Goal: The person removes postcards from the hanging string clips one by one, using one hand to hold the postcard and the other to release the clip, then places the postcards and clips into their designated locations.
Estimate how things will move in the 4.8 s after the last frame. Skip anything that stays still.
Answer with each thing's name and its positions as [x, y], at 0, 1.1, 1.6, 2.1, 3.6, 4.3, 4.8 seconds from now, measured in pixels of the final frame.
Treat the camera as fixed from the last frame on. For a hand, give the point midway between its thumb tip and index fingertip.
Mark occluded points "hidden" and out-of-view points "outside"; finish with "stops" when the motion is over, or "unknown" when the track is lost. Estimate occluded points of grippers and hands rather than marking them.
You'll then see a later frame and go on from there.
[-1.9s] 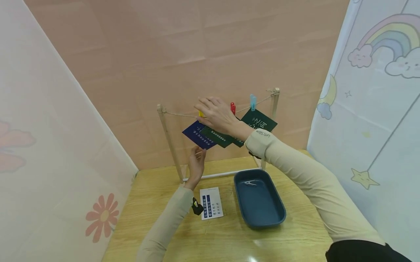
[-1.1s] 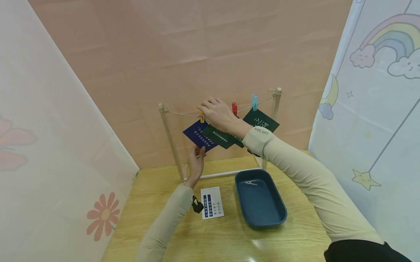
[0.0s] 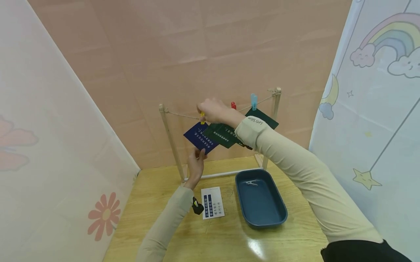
yellow clothespin: [203, 118] [204, 118] [203, 114] [204, 113] [207, 117] [210, 122] [211, 126]
right hand: [202, 116] [205, 113] [207, 111] [208, 109] [210, 116] [212, 120] [214, 124]

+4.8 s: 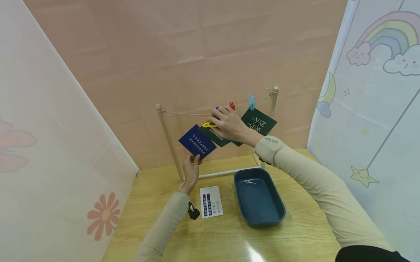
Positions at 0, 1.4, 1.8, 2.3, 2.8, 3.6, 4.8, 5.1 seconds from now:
navy blue postcard: [197, 143] [202, 149] [203, 150] [203, 152] [204, 153] [205, 156] [205, 164] [206, 167]
yellow clothespin: [209, 125] [217, 138] [219, 140] [221, 143] [222, 147] [225, 152] [230, 161] [230, 164]
left hand: [201, 156] [204, 162] [205, 163] [205, 165] [204, 166] [205, 169] [204, 178] [203, 181]
right hand: [212, 123] [222, 138] [224, 140] [225, 144] [227, 147] [229, 153] [234, 163] [235, 165]

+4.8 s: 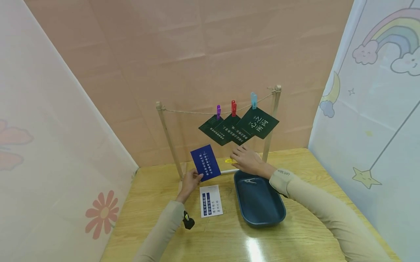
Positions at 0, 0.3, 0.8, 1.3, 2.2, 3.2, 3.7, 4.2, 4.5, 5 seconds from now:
navy blue postcard: [205, 163] [206, 166] [207, 171] [205, 175] [206, 182] [209, 192] [208, 197] stops
yellow clothespin: [230, 161] [231, 163] [233, 168] [238, 173] [245, 183] [251, 187] stops
left hand: [204, 177] [203, 180] [204, 184] [202, 188] [203, 195] [203, 206] stops
right hand: [235, 163] [236, 165] [237, 170] [244, 175] [251, 186] [256, 190] stops

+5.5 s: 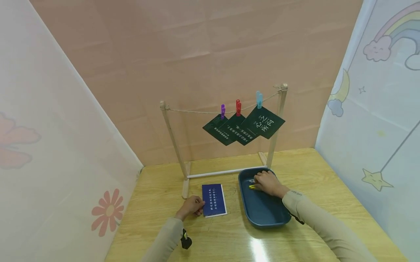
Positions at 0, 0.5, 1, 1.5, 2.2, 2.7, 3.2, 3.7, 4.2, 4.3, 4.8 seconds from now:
left hand: [207, 208] [207, 208] [209, 201] [210, 192] [213, 190] [213, 184] [215, 178] [221, 170] [224, 162] [225, 161] [228, 157]
right hand: [260, 188] [259, 185] [259, 179] [258, 173] [256, 165] [256, 153] [255, 143] [250, 134] [242, 122] [239, 118] [224, 108]

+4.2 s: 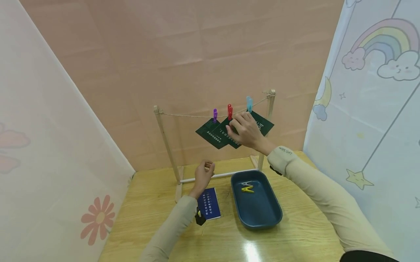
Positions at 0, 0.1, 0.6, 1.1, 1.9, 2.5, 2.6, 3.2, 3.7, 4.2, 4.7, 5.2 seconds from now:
left hand: [217, 165] [218, 164] [220, 160] [219, 150] [217, 148] [218, 150] [217, 150] [216, 148] [216, 148] [214, 147] stops
right hand: [234, 126] [230, 122] [217, 113] [215, 111] [217, 112] [217, 115] [218, 116] [218, 117] [218, 116] [219, 112] [223, 108] [225, 111]

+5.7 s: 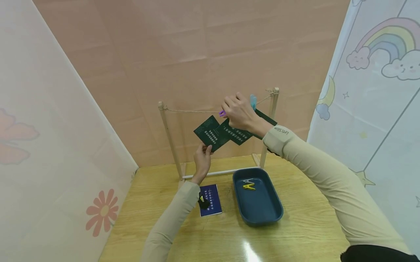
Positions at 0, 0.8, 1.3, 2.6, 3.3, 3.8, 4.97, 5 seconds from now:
dark green postcard with small text: [211, 134] [212, 135] [211, 139] [211, 142] [211, 144] [211, 149] [212, 153] [212, 153]
purple clothespin: [222, 114] [221, 119] [221, 124] [223, 132] [225, 137] [227, 140] [232, 146] [232, 146]
left hand: [214, 146] [213, 147] [213, 150] [213, 153] [212, 156] [212, 161] [211, 166] [211, 166]
right hand: [229, 110] [227, 113] [226, 118] [227, 130] [229, 137] [231, 141] [236, 146] [236, 146]

